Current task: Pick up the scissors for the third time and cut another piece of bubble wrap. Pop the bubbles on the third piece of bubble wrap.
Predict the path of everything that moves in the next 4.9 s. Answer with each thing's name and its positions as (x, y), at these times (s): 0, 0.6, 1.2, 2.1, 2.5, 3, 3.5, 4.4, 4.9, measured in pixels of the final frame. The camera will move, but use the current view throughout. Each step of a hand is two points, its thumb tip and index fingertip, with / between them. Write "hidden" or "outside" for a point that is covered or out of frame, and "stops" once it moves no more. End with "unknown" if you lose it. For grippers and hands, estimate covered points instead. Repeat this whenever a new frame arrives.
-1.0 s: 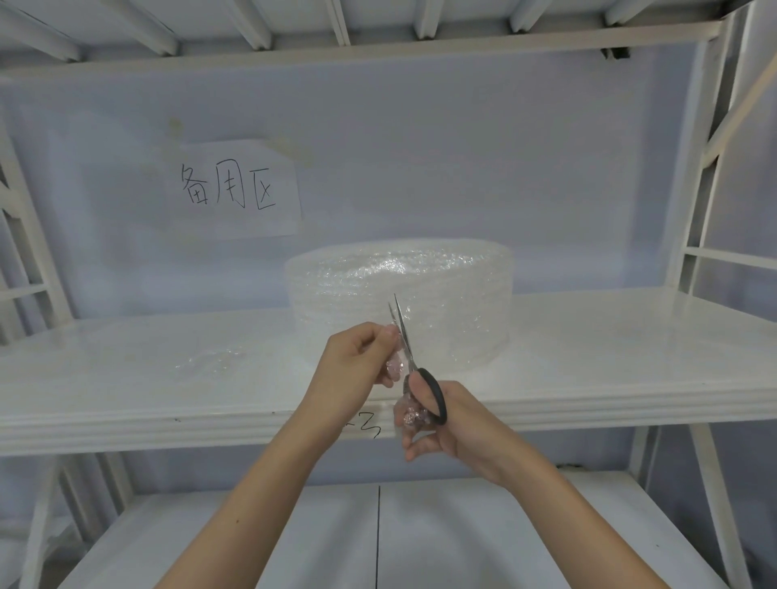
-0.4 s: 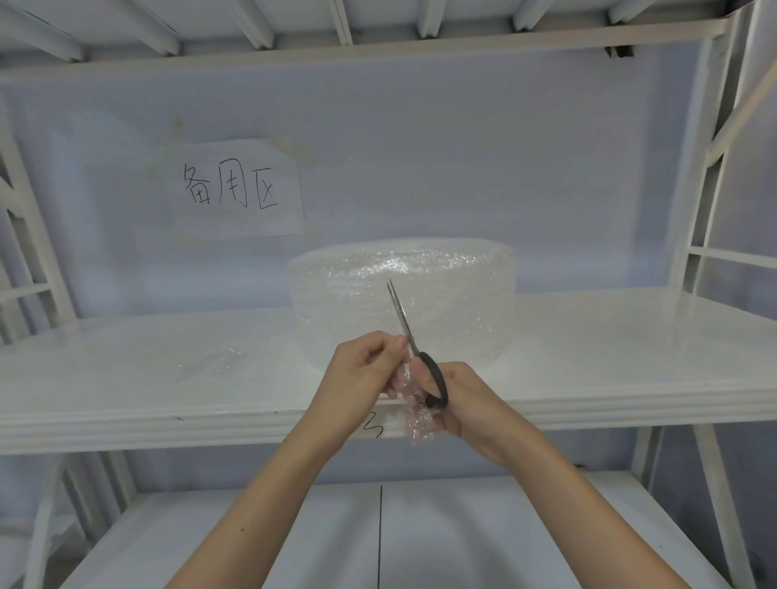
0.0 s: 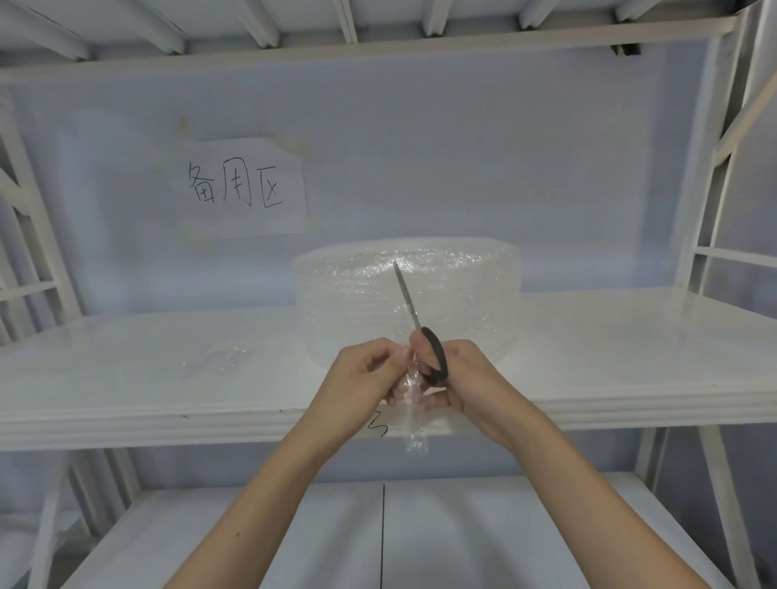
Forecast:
black-handled scissors: (421, 333) (538, 329) (512, 356) (530, 360) (530, 360) (530, 360) (530, 360) (530, 360) hidden
small piece of bubble wrap: (412, 398) (372, 397) (330, 372) (239, 384) (230, 368) (227, 370) (226, 361) (223, 361) (217, 360)
left hand: (409, 348)/(416, 374) (368, 343)/(385, 346) (338, 338)/(352, 341) (225, 354)/(227, 338) (223, 370)/(231, 351) (211, 351)/(236, 355) (215, 365)/(214, 343) (177, 334)/(180, 325) (168, 346)/(180, 328)
right hand: (405, 332)/(417, 378) (525, 333)/(535, 367) (522, 342)/(537, 349) (245, 355)/(243, 360) (239, 346)/(239, 347) (240, 334)/(239, 343) (234, 333)/(231, 331) (258, 345)/(259, 338) (251, 346)/(258, 343)

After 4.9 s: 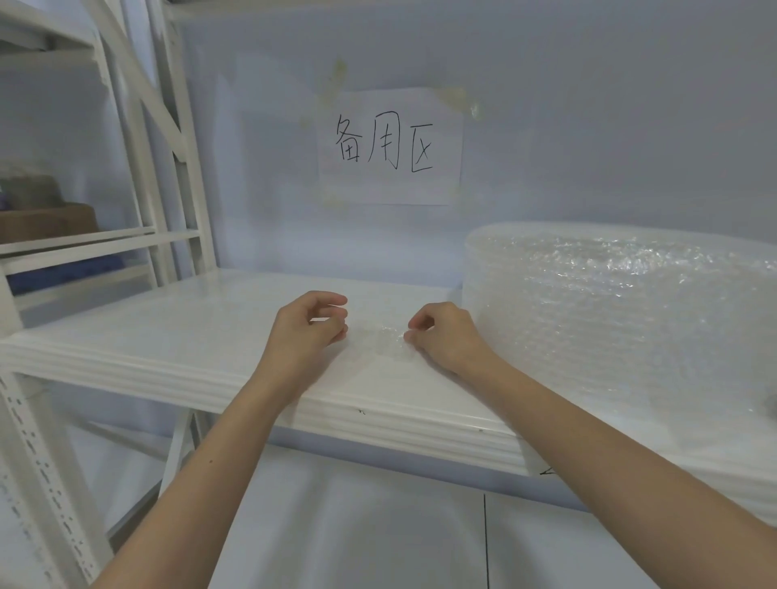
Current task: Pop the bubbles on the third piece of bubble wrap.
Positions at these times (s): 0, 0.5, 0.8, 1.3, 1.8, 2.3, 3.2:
left hand: (331, 321)/(345, 302) (341, 316)/(351, 294) (357, 330)/(368, 309) (361, 342)/(363, 323) (358, 334)/(359, 320) (338, 321)/(347, 313) (338, 323)/(349, 321)
right hand: (409, 332)/(413, 329) (411, 313)/(410, 305) (386, 331)/(386, 316) (373, 351)/(383, 326) (368, 357)/(377, 334) (423, 315)/(410, 311) (426, 333)/(424, 347)

